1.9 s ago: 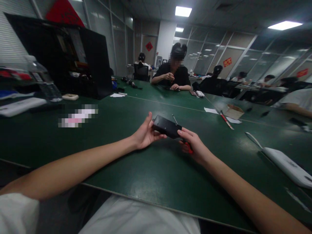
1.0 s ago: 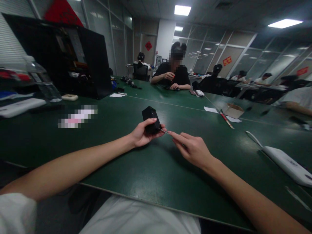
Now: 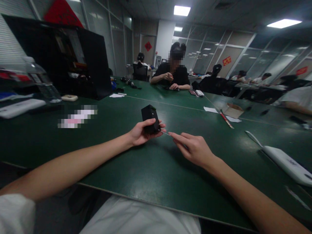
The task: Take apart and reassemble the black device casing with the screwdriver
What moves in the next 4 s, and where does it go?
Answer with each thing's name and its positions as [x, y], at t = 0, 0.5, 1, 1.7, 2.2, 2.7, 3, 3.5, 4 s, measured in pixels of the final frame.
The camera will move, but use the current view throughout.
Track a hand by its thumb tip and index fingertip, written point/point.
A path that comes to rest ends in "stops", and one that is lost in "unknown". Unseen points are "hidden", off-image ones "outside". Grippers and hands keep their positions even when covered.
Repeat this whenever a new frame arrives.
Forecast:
black device casing with green circuit board: [150, 120] [148, 118] [150, 120] [149, 120] [148, 120] [148, 119] [152, 122] [151, 122] [156, 127]
black casing cover: [154, 116] [151, 115] [154, 117] [153, 117] [152, 117] [152, 116] [156, 120] [155, 119] [162, 123]
orange and black screwdriver: [175, 137] [174, 135] [176, 140] [174, 141] [174, 136] [174, 145] [172, 142] [174, 142] [177, 146]
left hand: [155, 121]/[160, 121] [155, 117]/[158, 117] [158, 122]/[160, 122] [156, 121]/[159, 121] [155, 120]/[157, 119] [155, 119]/[157, 119] [159, 124]/[160, 122] [158, 122]/[159, 121] [159, 127]/[163, 125]
right hand: [176, 142]/[169, 133] [174, 140]/[168, 131] [174, 141]/[166, 138] [172, 141]/[165, 138] [173, 141]/[168, 134] [171, 139]/[163, 138] [169, 141]/[163, 140] [169, 141]/[166, 143] [170, 135]/[167, 142]

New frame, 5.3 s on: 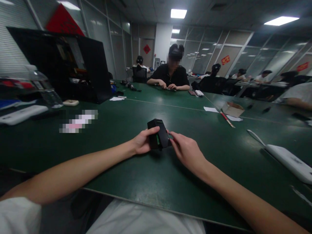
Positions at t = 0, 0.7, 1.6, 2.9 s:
black device casing with green circuit board: [156, 135] [154, 139] [154, 130] [157, 129]
black casing cover: [163, 133] [161, 137] [156, 129] [170, 125]
orange and black screwdriver: [175, 140] [175, 137] [169, 132] [176, 137]
left hand: [160, 128]/[165, 129] [159, 129]/[166, 133] [161, 122]/[161, 122] [158, 125]/[157, 120]
right hand: [171, 140]/[166, 134] [170, 138]/[168, 139] [160, 136]/[163, 134] [170, 128]/[167, 130]

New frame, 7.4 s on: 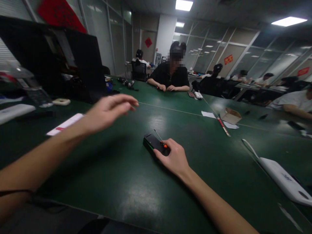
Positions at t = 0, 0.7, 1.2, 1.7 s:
left hand: [134, 115]/[137, 112] [148, 141]/[155, 134] [153, 146]/[155, 134] [155, 146]/[155, 134]
right hand: [155, 150]/[159, 145] [158, 149]/[158, 146] [159, 145]/[158, 147] [162, 141]/[161, 143]

